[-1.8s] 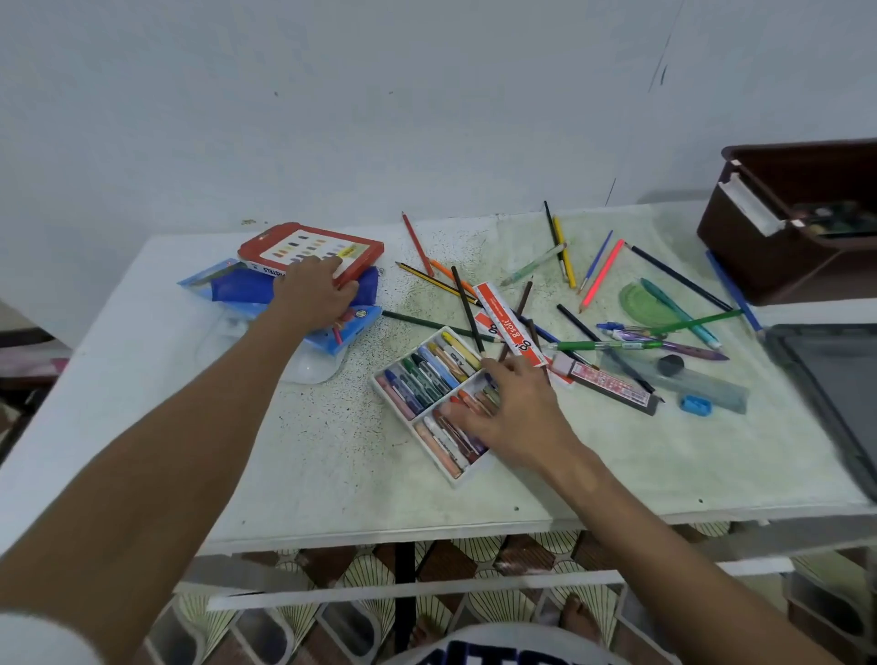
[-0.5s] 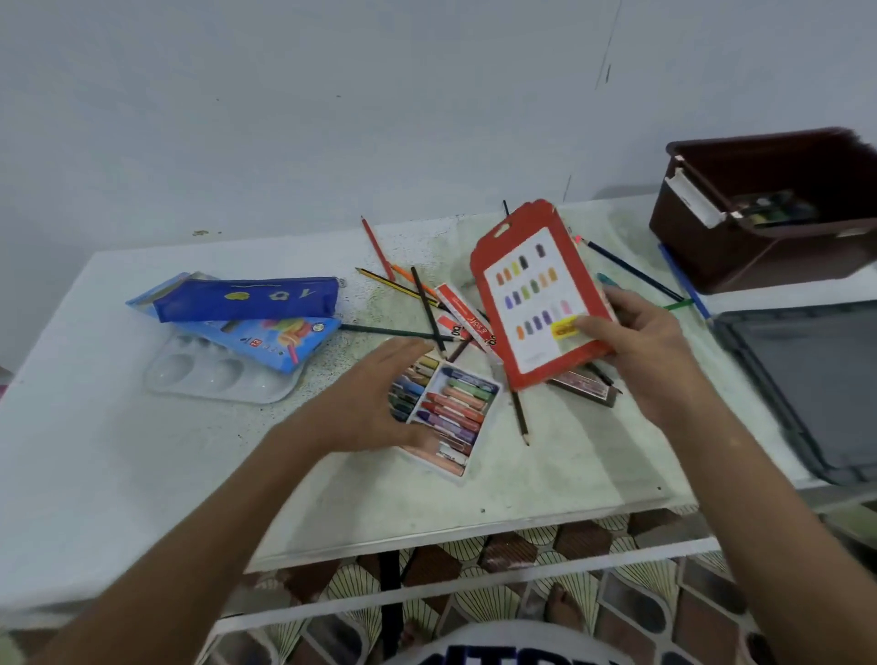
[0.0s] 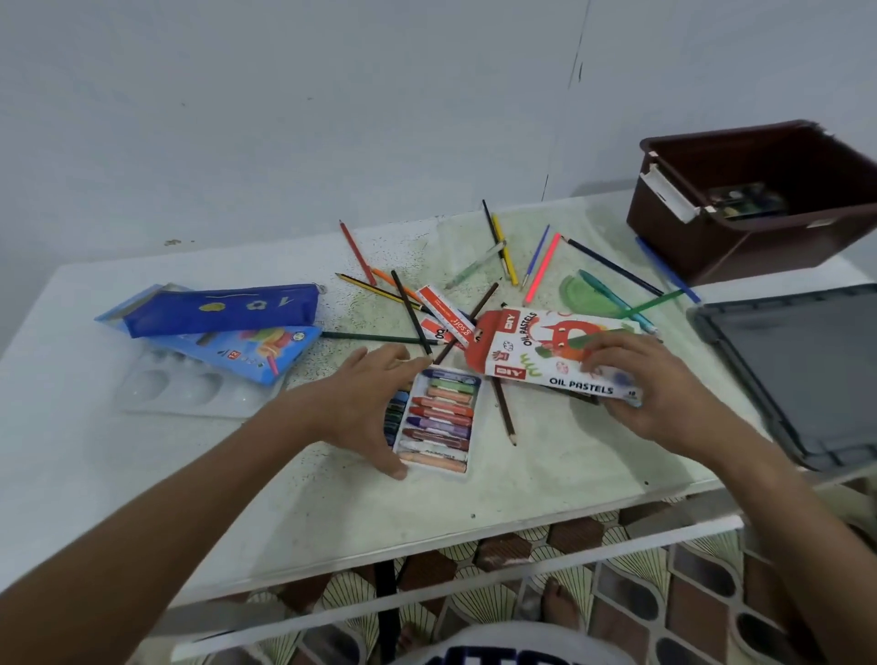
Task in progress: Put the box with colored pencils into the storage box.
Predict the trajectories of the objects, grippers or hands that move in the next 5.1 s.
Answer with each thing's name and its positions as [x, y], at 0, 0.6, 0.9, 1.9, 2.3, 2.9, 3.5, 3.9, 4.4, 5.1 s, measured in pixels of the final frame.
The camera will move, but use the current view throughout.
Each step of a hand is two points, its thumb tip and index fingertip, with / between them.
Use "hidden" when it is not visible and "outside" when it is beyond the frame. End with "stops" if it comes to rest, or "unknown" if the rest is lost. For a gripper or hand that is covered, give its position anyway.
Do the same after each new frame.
oil pastels cardboard box: [555, 354] [543, 356] [552, 359] [470, 429] [429, 440] [418, 447] [405, 445] [396, 425] [485, 280] [798, 137]
white tray of oil pastels: [415, 418] [388, 371] [427, 370] [332, 467] [295, 489] [305, 479] [304, 471] hidden hidden hidden
left hand: [410, 469]/[431, 354] [406, 426]/[401, 306] [438, 425]/[434, 306] [363, 547]/[343, 395] [329, 556]/[303, 421] [324, 537]/[283, 405] [329, 530]/[316, 440] [316, 443]/[300, 396] [458, 300]/[445, 268] [801, 161]/[794, 125]
right hand: [596, 406]/[576, 371] [535, 399]/[537, 290] [566, 422]/[524, 305] [488, 509]/[427, 389] [422, 518]/[373, 410] [418, 524]/[384, 393] [400, 518]/[381, 397] [394, 496]/[390, 379] [502, 356]/[518, 223] outside/[860, 120]

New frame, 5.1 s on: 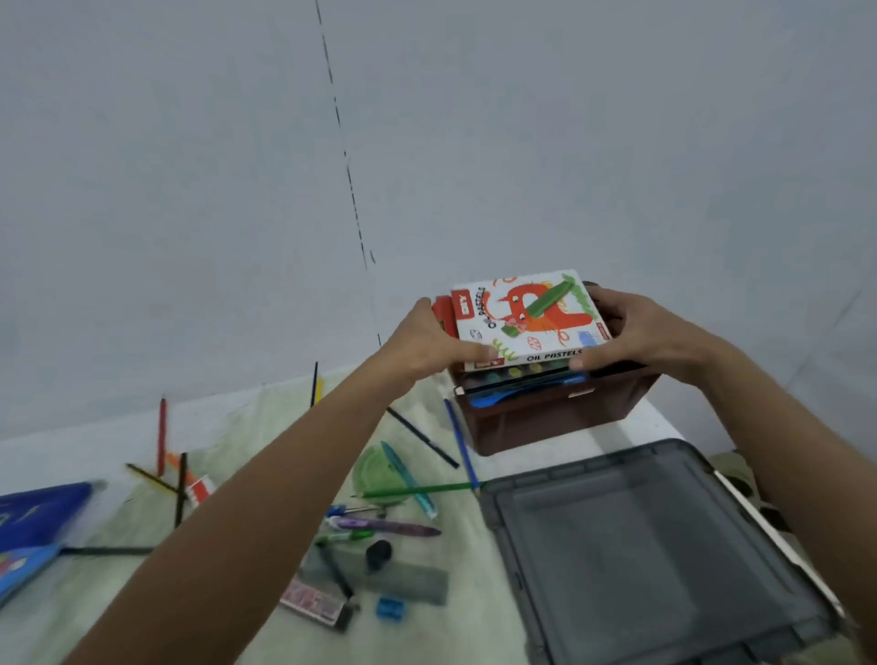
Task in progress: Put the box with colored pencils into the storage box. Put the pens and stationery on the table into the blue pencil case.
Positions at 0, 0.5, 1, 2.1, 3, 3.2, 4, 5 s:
oil pastels cardboard box: [526, 319] [535, 355] [528, 366] [539, 352] stops
blue mesh pencil case: [34, 516] [34, 516] [34, 516] [34, 516] [64, 496] [120, 475] [361, 515] [433, 508]
left hand: [499, 355]/[482, 325] [513, 387]/[487, 353] [508, 398]/[473, 369] [156, 448]/[154, 423] outside outside [270, 594]/[275, 559] [315, 503]/[330, 489]
right hand: [573, 367]/[559, 309] [587, 382]/[574, 338] [578, 383]/[568, 349] [193, 451]/[195, 419] [31, 524]/[86, 451] [109, 506]/[116, 443] [302, 504]/[328, 528] [444, 514]/[434, 492]

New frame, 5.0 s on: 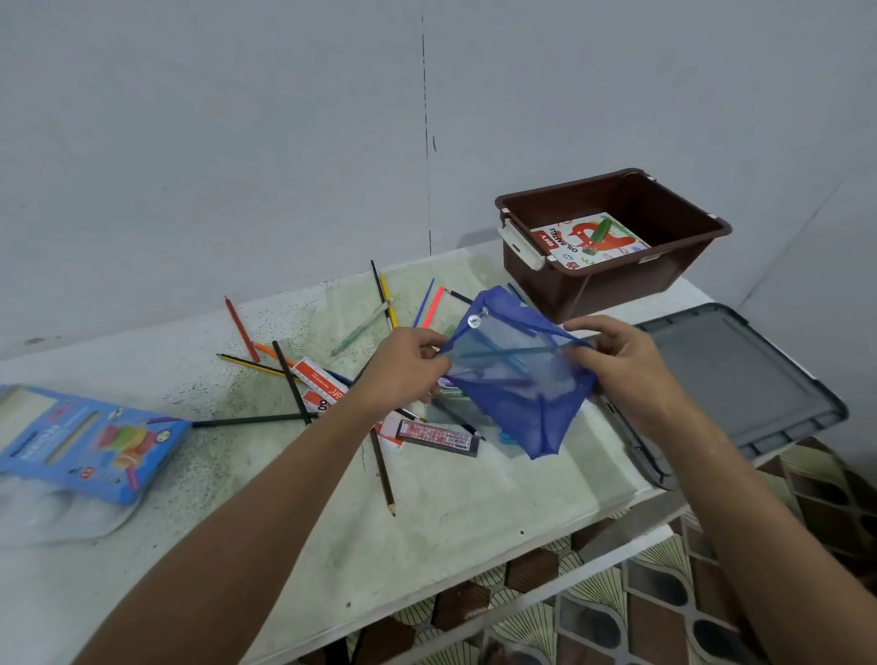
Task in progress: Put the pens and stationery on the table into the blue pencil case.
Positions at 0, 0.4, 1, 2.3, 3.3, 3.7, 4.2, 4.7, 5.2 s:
blue mesh pencil case: [518, 370] [585, 369] [574, 397] [539, 390] [573, 399] [592, 393] [578, 401] [553, 393] [561, 391]
translucent ruler: [507, 416] [507, 416] [488, 395] hidden hidden hidden hidden hidden hidden
green and white pen: [443, 393] [443, 393] [464, 386] [516, 380] [600, 389] [637, 393] [628, 378] [580, 384] [577, 374]
green protractor: [468, 349] [468, 349] [468, 349] [468, 349] [468, 349] [468, 349] [468, 349] [449, 364] [460, 350]
green colored pencil: [505, 352] [505, 352] [505, 352] [505, 352] [505, 352] [505, 352] [513, 345] [524, 350] [560, 352]
left hand: [444, 357]/[454, 345] [478, 368]/[471, 355] [459, 391]/[462, 380] [533, 354]/[528, 351] [472, 343]/[485, 321] [483, 307]/[506, 298] [465, 354]/[488, 339] [461, 376]/[459, 348] [463, 369]/[474, 349]
right hand: [567, 351]/[560, 332] [603, 344]/[602, 334] [595, 357]/[593, 357] [571, 363]/[565, 348] [616, 367]/[603, 351] [663, 355]/[650, 333] [637, 360]/[631, 336] [610, 359]/[600, 340] [612, 353]/[601, 337]

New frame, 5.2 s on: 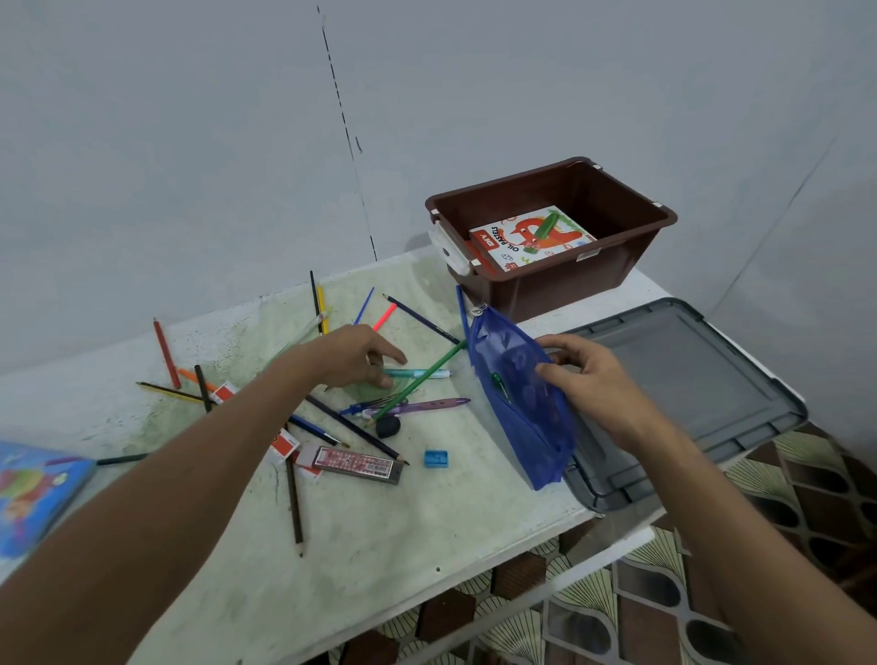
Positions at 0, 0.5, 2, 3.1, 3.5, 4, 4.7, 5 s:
blue mesh pencil case: [521, 396] [479, 394] stops
teal pen: [415, 373] [422, 316] [481, 379] [480, 385] [484, 392] [482, 381] stops
purple pen: [425, 404] [425, 404] [419, 404] [454, 392] [468, 388] stops
blue drawing compass: [370, 406] [370, 406] hidden hidden hidden hidden hidden [384, 365]
left hand: [392, 386]/[406, 362] [398, 330]/[398, 311] [393, 430]/[395, 403] [452, 365]/[431, 372] [469, 345]/[456, 356] [384, 398]/[395, 384] [391, 386]/[390, 368] [390, 384]/[383, 365]
right hand: [537, 364]/[526, 347] [506, 361]/[495, 339] [500, 367]/[488, 332] [501, 358]/[493, 328] [495, 360]/[484, 333] [508, 363]/[495, 337] stops

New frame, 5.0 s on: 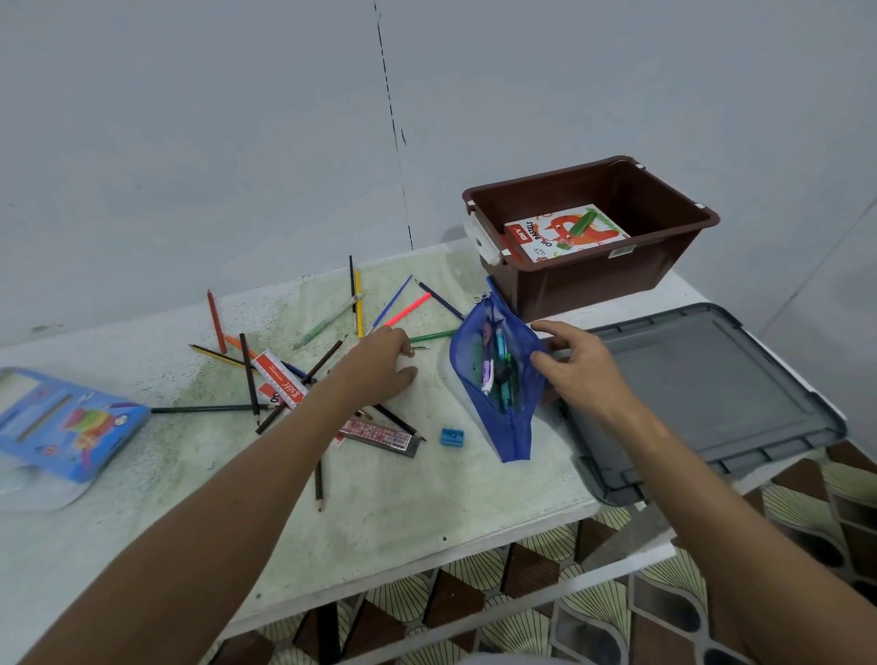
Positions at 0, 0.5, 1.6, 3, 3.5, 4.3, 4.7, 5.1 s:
blue mesh pencil case: [496, 376] [494, 377] [497, 376] [457, 358] [438, 368] [442, 369] [445, 370] [450, 370]
blue drawing compass: [411, 348] [416, 358] [435, 416] hidden hidden hidden hidden hidden
blue pencil sharpener: [451, 437] [451, 437] [450, 435] hidden [440, 345] stops
red and white flat lead pack: [279, 378] [279, 378] [279, 378] [279, 378] [286, 389] [378, 436] [361, 363] [419, 357]
pink-labelled lead case: [377, 435] [377, 435] [377, 435] [377, 435] [377, 435] [382, 442] [363, 369] [434, 366]
green colored pencil: [433, 336] [414, 412] stops
left hand: [415, 365]/[410, 347] [412, 356]/[416, 351] [462, 445]/[443, 425] [429, 337]/[430, 352] [280, 425]/[318, 383] [373, 445]/[392, 418] [354, 372]/[353, 365] [434, 333]/[417, 331]
right hand: [535, 351]/[526, 326] [531, 350]/[524, 325] [530, 352]/[527, 326] [473, 342]/[451, 316] [463, 348]/[445, 328] [461, 358]/[463, 321] stops

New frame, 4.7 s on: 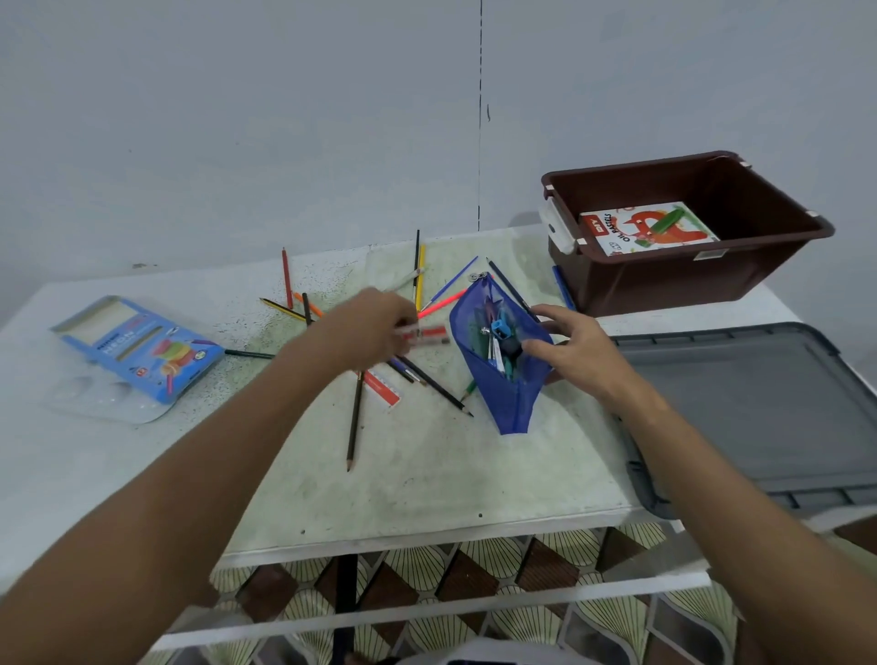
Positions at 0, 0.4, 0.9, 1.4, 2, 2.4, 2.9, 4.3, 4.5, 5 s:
blue mesh pencil case: [500, 354] [505, 354] [506, 354] [481, 329] [455, 353] stops
red and white flat lead pack: [422, 333] [480, 335] [511, 333] [488, 317] [456, 334] [449, 333] [443, 333] [435, 327] [437, 329] [435, 335]
red and white flat lead pack: [377, 385] [377, 385] [377, 385] [377, 385] [342, 369] [327, 367] [301, 370] [309, 234] [254, 211] [302, 279]
pink-labelled lead case: [422, 340] [492, 347] [496, 338] [474, 307] hidden hidden hidden hidden hidden hidden
pale green pen: [387, 292] [387, 292] [387, 292] [387, 292] [387, 292] [387, 292] [387, 292] hidden [401, 284] [424, 325]
dark brown pencil: [355, 343] [351, 341] [347, 338] [347, 338] [347, 338] [347, 338] [346, 332] [334, 315] stops
left hand: [412, 341]/[412, 335] [496, 315]/[479, 310] [478, 304]/[466, 300] [455, 305]/[457, 301] [333, 371]/[372, 346] [347, 372]/[364, 350] [347, 379]/[342, 367] [369, 276]/[364, 281] [367, 279]/[372, 291] [398, 343]/[408, 343]
right hand: [523, 343]/[529, 307] [524, 341]/[529, 308] [534, 336]/[537, 311] [499, 316]/[489, 303] [487, 330]/[476, 302] [484, 327]/[476, 301] stops

